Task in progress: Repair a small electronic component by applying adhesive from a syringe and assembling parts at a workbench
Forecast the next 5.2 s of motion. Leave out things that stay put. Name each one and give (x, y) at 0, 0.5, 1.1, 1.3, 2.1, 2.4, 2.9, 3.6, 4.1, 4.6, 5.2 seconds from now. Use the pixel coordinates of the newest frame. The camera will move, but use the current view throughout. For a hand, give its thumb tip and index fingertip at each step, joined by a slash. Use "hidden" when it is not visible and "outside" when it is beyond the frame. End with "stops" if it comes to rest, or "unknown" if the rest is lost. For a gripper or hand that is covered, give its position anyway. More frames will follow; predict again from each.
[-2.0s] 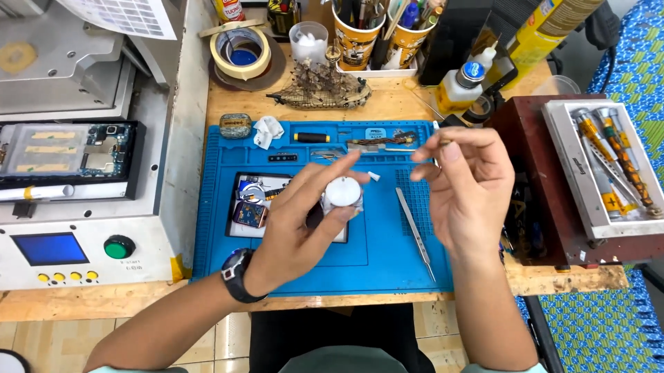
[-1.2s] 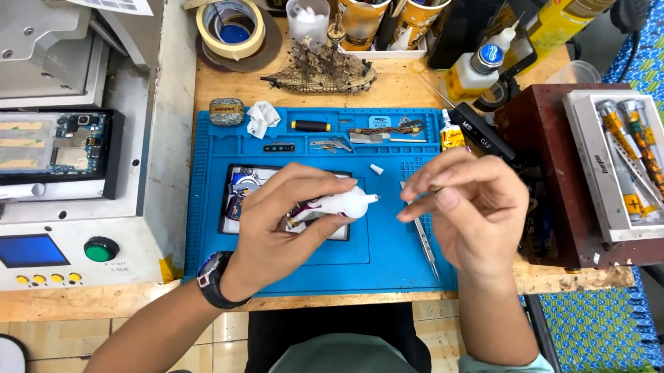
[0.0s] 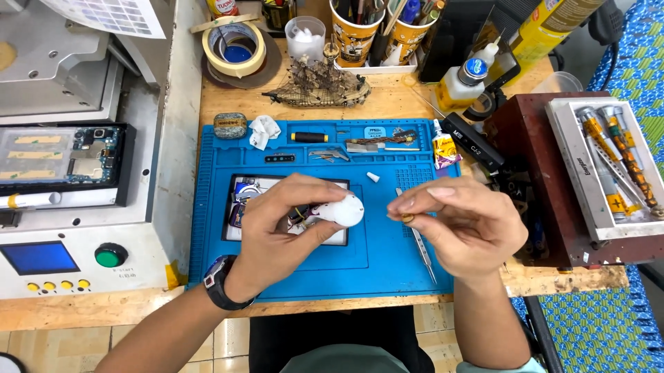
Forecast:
white and purple glue tube: (327, 212) (335, 222) (336, 220) (337, 220) (336, 220) (336, 220) (337, 221) (346, 246) stops
small brass component: (408, 219) (405, 224) (412, 210) (410, 214) (407, 221) (402, 220) (410, 231) (421, 248) (418, 245) (423, 245) (414, 238)
left hand: (344, 222)/(337, 195) (350, 232)/(346, 205) (352, 232)/(348, 202) (353, 233)/(349, 202) (351, 231)/(347, 200) (351, 232)/(345, 200) (351, 233)/(345, 203) (349, 248)/(357, 231) stops
right hand: (407, 217)/(437, 190) (405, 225)/(435, 204) (410, 215)/(415, 201) (406, 220)/(413, 205) (401, 230)/(414, 215) (393, 233)/(401, 212) (401, 228)/(407, 215) (423, 252)/(471, 228) (422, 249)/(429, 247) (421, 246)/(431, 239) (415, 242)/(426, 240)

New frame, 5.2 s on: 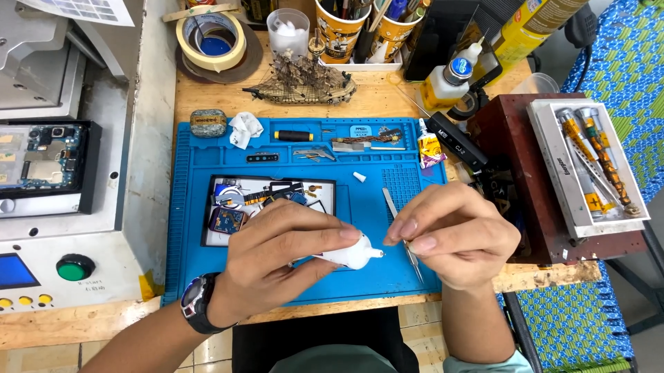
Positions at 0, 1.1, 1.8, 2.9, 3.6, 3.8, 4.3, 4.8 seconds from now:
white and purple glue tube: (338, 253) (332, 249) (331, 250) (322, 237) (300, 218) (302, 224) (299, 230) (302, 236)
small brass component: (408, 242) (407, 245) (405, 243) (390, 225) (363, 222) (350, 229) (348, 236) (350, 236)
left hand: (343, 258)/(348, 235) (343, 256)/(345, 232) (342, 257)/(345, 232) (340, 248)/(334, 215) (345, 237)/(329, 184) (345, 239)/(334, 201) (338, 242)/(329, 208) (334, 234)/(334, 213)
right hand: (409, 246)/(421, 244) (411, 249)/(476, 236) (407, 242)/(419, 239) (393, 224)/(392, 215) (368, 230)/(375, 198) (359, 242)/(372, 197) (366, 243)/(367, 207) (364, 244)/(365, 212)

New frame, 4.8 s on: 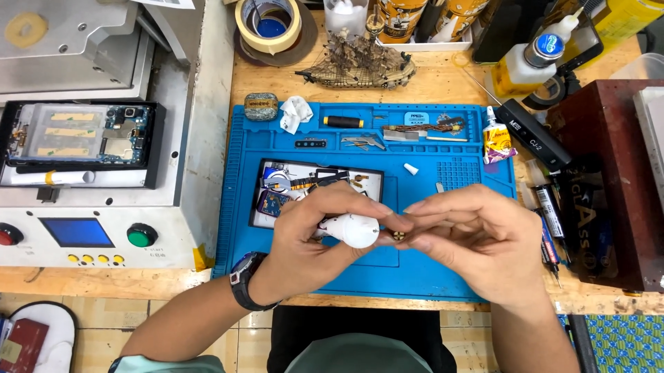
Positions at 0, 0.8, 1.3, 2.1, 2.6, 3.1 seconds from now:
white and purple glue tube: (347, 229) (341, 217) (339, 206) (429, 237) (412, 240) (412, 240)
small brass component: (398, 235) (394, 230) (390, 221) (543, 368) outside hidden
left hand: (381, 232)/(383, 210) (384, 235)/(374, 200) (380, 226)/(375, 190) (445, 260)/(431, 218) outside outside
right hand: (413, 244)/(417, 209) (404, 241)/(412, 210) (401, 239)/(409, 209) (544, 368)/(548, 356) outside outside

